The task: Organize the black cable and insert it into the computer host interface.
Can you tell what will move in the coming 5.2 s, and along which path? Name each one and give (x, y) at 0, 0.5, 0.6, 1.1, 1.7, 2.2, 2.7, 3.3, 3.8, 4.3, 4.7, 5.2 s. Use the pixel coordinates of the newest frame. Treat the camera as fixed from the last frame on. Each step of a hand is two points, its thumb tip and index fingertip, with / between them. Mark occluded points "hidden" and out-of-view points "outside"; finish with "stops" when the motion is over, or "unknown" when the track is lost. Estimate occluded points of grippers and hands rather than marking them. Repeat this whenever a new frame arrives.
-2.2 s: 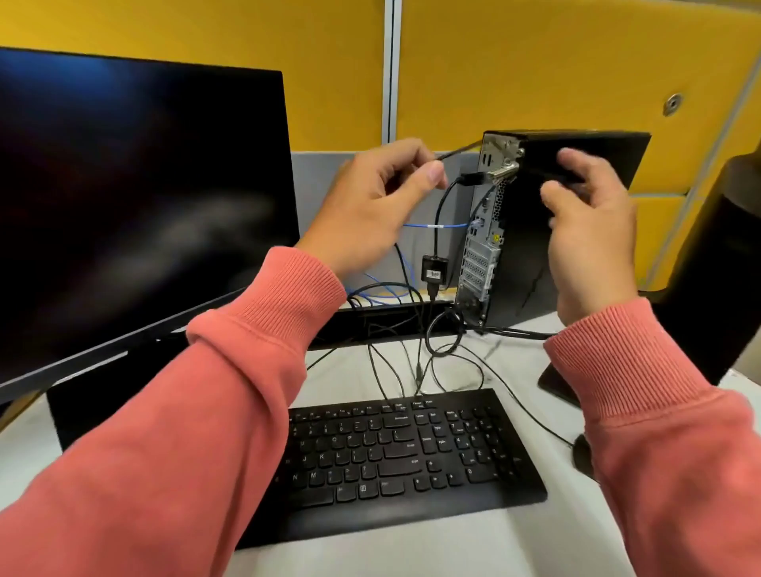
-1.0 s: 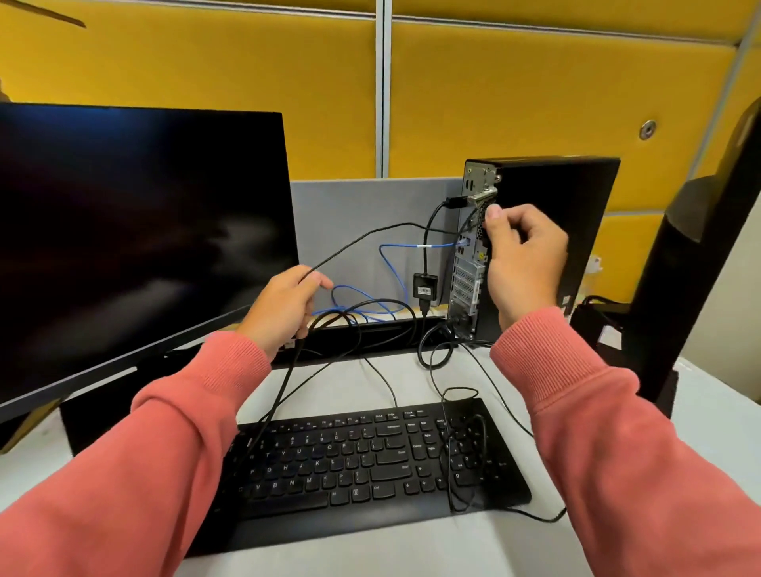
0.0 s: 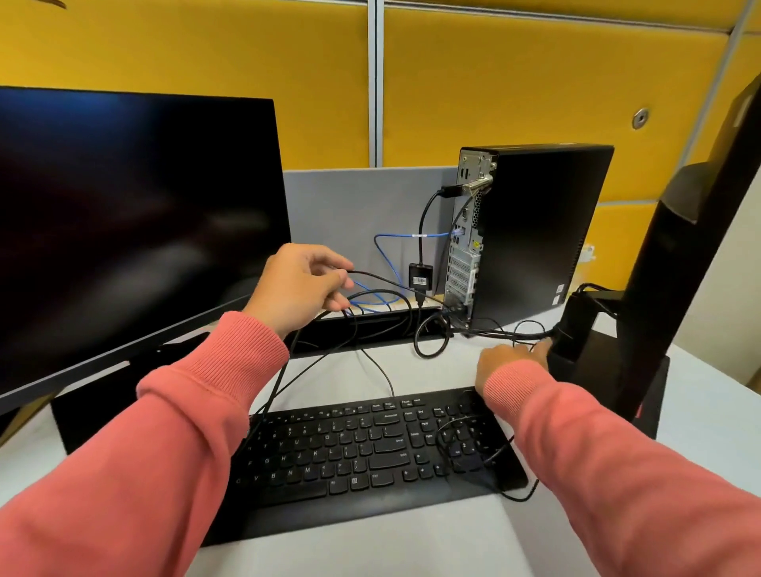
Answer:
thin black USB cable (first): (398, 285) (385, 286) (391, 286) (383, 254) (388, 273) (403, 276) (427, 282) (417, 234) (435, 220) (432, 221) (438, 223) (443, 224)
left hand: (336, 275)/(347, 271) (349, 283)/(353, 294) (347, 277)/(365, 280) (371, 266)/(375, 235) (362, 219)/(381, 217) (365, 233)/(391, 229) (404, 245)/(422, 237) (421, 221)/(429, 219) (439, 222)/(443, 216) (437, 226)/(436, 216) (442, 229)/(436, 193) (446, 227)/(443, 212)

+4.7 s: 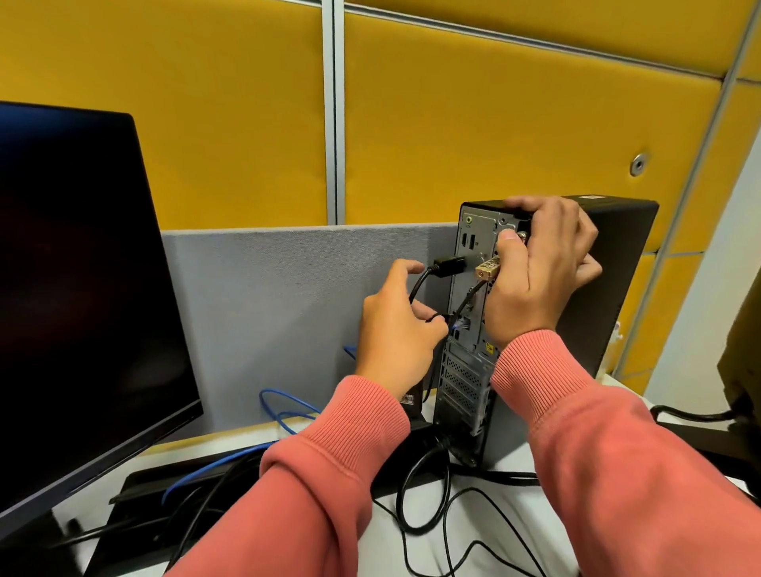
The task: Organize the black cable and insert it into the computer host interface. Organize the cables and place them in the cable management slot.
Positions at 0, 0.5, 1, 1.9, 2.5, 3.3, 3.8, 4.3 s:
thin black USB cable (first): (433, 319) (440, 318) (441, 316) (439, 324) (443, 320) (372, 444) stops
left hand: (437, 320)/(425, 266) (441, 316)/(436, 293) (438, 318)/(442, 314) (434, 317)/(432, 334) (436, 311)/(440, 335) (401, 378)/(400, 345) outside outside
right hand: (507, 233)/(507, 206) (506, 233)/(507, 207) (507, 231)/(509, 203) (506, 232)/(505, 207) (504, 233)/(504, 208) (506, 240)/(510, 205) (406, 513)/(392, 468) outside

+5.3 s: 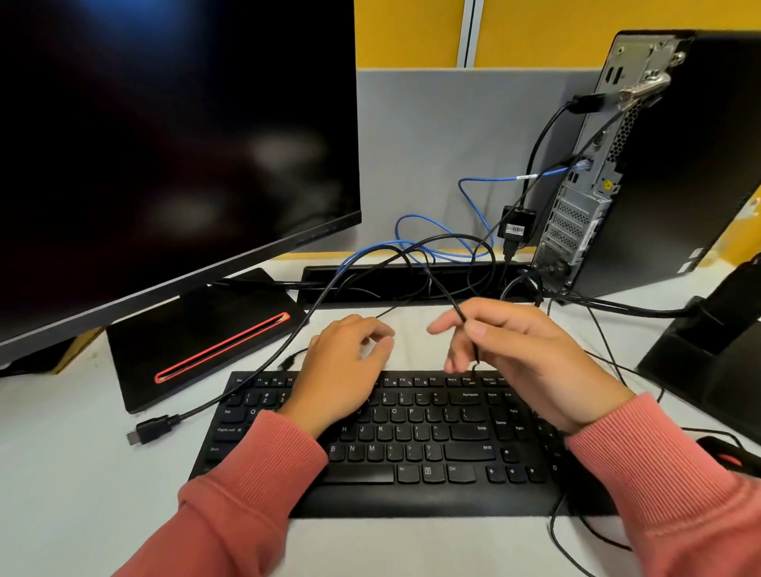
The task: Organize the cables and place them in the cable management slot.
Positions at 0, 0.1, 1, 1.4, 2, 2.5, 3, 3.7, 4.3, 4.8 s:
thin black USB cable (second): (458, 309) (456, 301) (491, 340) (412, 343) (390, 283) (409, 265) (428, 295) (396, 287) (400, 279) (403, 270)
left hand: (387, 335)/(394, 335) (395, 306)/(414, 317) (485, 424)/(504, 422) (396, 270)/(440, 300) (443, 213)/(452, 249) (362, 288)/(367, 304) (369, 289)/(376, 306) (375, 289)/(381, 298) (368, 289)/(385, 289) (357, 299)/(381, 292)
right hand: (464, 320)/(434, 328) (458, 307)/(428, 310) (461, 271)/(438, 281) (443, 403)/(442, 435) (421, 253)/(429, 259) (452, 237)/(447, 229) (492, 280)/(471, 292) (406, 294)/(405, 303) (424, 274)/(412, 285) (427, 261)/(415, 271)

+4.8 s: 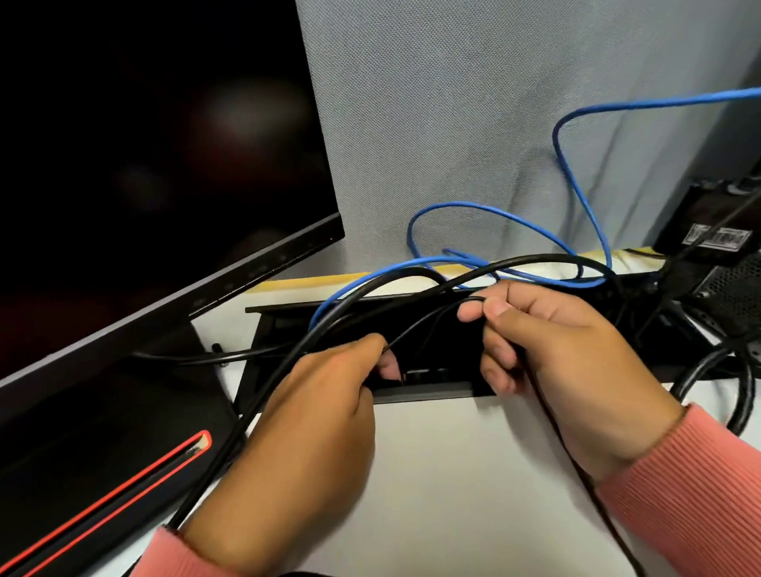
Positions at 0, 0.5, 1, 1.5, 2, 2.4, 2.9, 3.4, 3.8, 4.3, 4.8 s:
thin black USB cable (second): (434, 313) (440, 315) (435, 325) (432, 326) (432, 324) (431, 319) (426, 312) (447, 321) (420, 347) (403, 348) (410, 345)
left hand: (347, 388)/(393, 379) (382, 364)/(388, 379) (386, 364)/(370, 405) (392, 365)/(367, 406) (404, 363)/(382, 401) (426, 367)/(411, 358) (391, 357)/(401, 350) (387, 341)/(401, 340) (369, 336)/(386, 329) (377, 349)/(396, 336) (361, 335)/(393, 323)
right hand: (484, 302)/(460, 324) (489, 281)/(461, 296) (490, 281)/(463, 290) (487, 285)/(463, 288) (480, 281)/(462, 287) (488, 283)/(473, 291) (483, 297)/(472, 322) (407, 363)/(396, 333) (396, 361)/(402, 365) (408, 364)/(421, 373) (396, 359)/(405, 359)

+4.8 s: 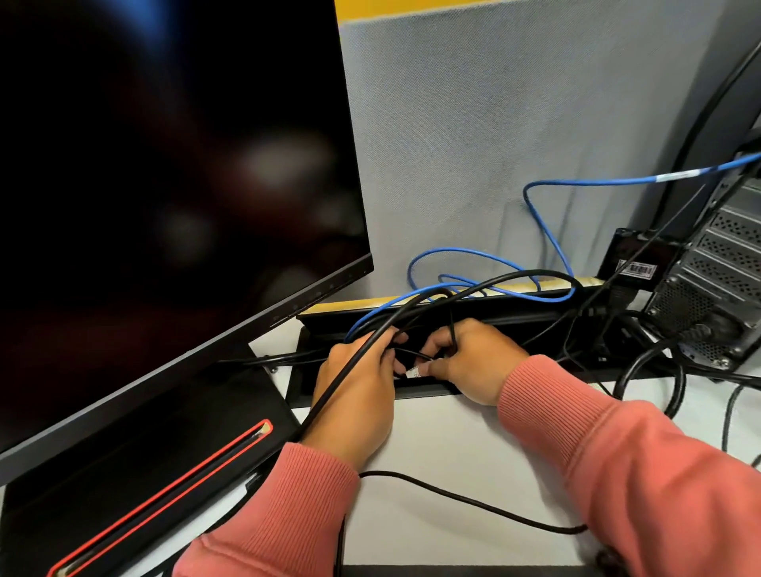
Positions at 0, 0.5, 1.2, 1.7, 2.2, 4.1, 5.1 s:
thin black USB cable (second): (422, 355) (426, 351) (420, 359) (476, 326) (523, 126) hidden outside
left hand: (384, 346)/(409, 336) (388, 337)/(415, 334) (378, 319)/(399, 310) (434, 322)/(452, 344) (433, 270)/(462, 293) unknown
right hand: (411, 367)/(418, 367) (424, 362)/(432, 362) (413, 373)/(418, 374) (500, 306)/(504, 340) (611, 266)/(549, 253) unknown

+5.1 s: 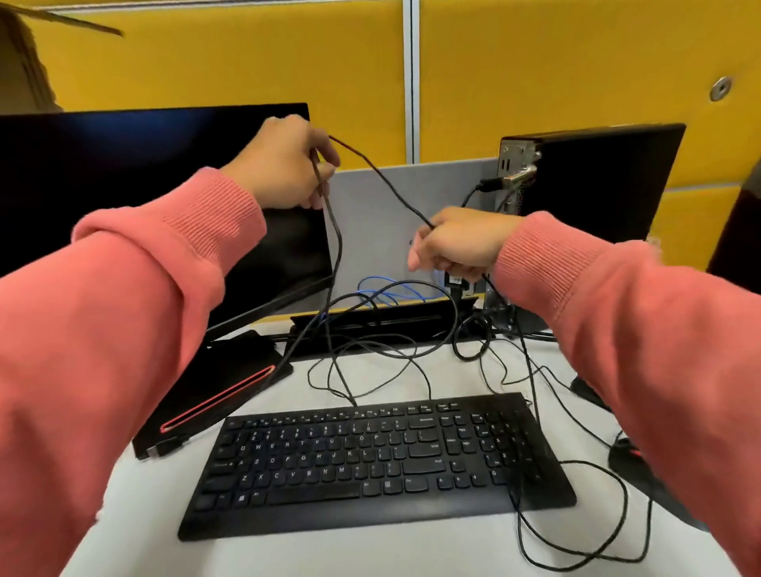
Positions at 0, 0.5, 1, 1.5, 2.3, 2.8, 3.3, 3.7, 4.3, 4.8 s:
thin black USB cable (second): (375, 169) (415, 167) (414, 203) (402, 173) (460, 243) (479, 263) (487, 244) (484, 239) stops
left hand: (322, 166)/(336, 166) (372, 188)/(395, 186) (399, 200)/(382, 229) (330, 180)/(356, 192) (443, 242)/(456, 250) (473, 258)/(471, 267) (485, 240)/(482, 248) (483, 240)/(477, 251) (488, 239)/(483, 244) (486, 241)/(489, 240)
right hand: (425, 265)/(419, 269) (468, 184)/(463, 192) (428, 201)/(435, 222) (505, 238)/(498, 257) (487, 249)/(481, 239) (494, 262)/(487, 256) (544, 155)/(544, 130) (538, 167)/(543, 136) stops

